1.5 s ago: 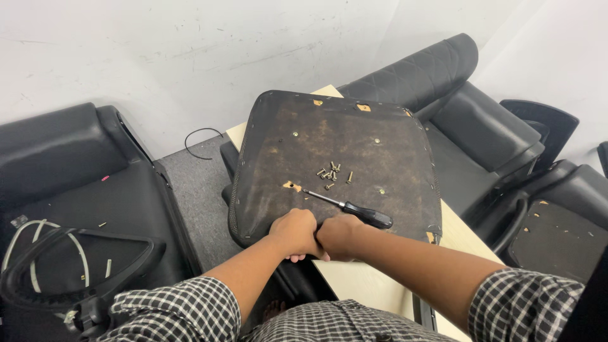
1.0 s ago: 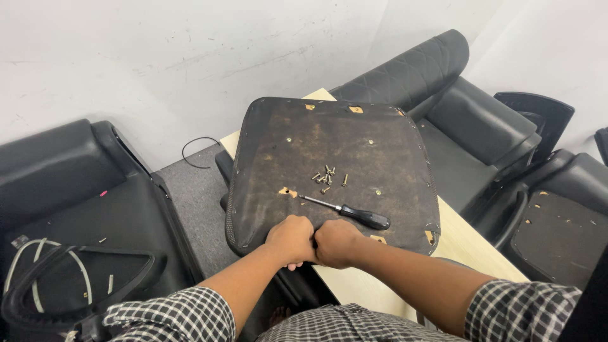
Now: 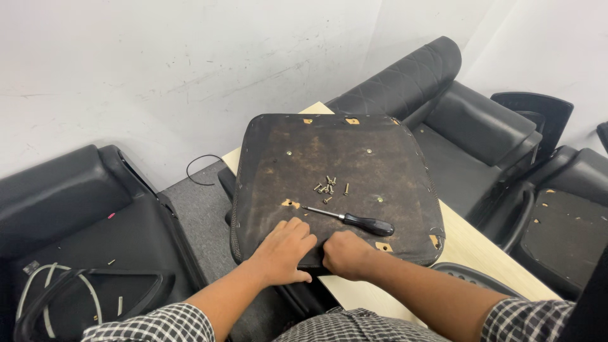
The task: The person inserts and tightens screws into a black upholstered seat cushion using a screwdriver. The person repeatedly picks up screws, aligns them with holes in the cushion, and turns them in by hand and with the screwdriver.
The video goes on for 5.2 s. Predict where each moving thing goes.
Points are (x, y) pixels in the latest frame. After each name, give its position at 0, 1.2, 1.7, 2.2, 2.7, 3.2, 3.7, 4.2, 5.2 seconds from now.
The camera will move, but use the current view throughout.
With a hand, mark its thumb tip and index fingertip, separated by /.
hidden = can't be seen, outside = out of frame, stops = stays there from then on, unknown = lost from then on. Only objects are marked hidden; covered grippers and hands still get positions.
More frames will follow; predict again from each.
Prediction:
left hand: (310, 280)/(309, 248) (290, 220)/(279, 239) (313, 237)/(300, 260) (284, 228)/(264, 243) (267, 219)/(248, 227) (294, 243)/(262, 215) (328, 293)/(318, 227) (311, 302)/(322, 227) (315, 296)/(331, 221)
right hand: (328, 259)/(341, 263) (364, 241)/(377, 245) (386, 227)/(395, 236) (363, 244)/(372, 248) (341, 255)/(354, 262) (337, 248)/(347, 257) (339, 246)/(351, 255) (332, 251)/(349, 257) (330, 252)/(347, 257)

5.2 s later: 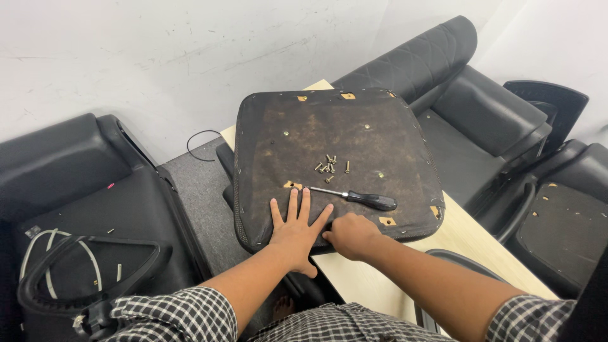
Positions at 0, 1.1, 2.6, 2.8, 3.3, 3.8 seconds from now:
left hand: (309, 278)/(329, 205) (308, 276)/(329, 202) (310, 271)/(323, 199) (309, 269)/(324, 198) (307, 269)/(325, 198) (304, 265)/(324, 198)
right hand: (326, 236)/(342, 241) (335, 238)/(343, 238) (346, 241)/(351, 239) (347, 239)/(350, 234) (340, 239)/(346, 229) (338, 235)/(342, 229)

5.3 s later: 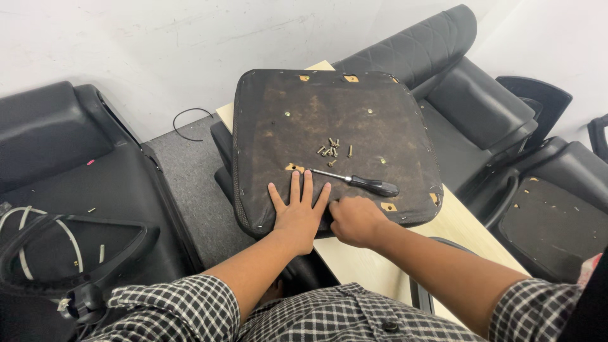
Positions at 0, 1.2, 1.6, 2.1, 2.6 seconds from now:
left hand: (299, 238)/(326, 184) (300, 228)/(334, 185) (299, 234)/(336, 191) (330, 225)/(329, 211) (340, 221)/(332, 218)
right hand: (340, 223)/(345, 218) (338, 223)/(346, 226) (334, 224)/(344, 229) (329, 222)/(336, 224) (355, 172)/(360, 172)

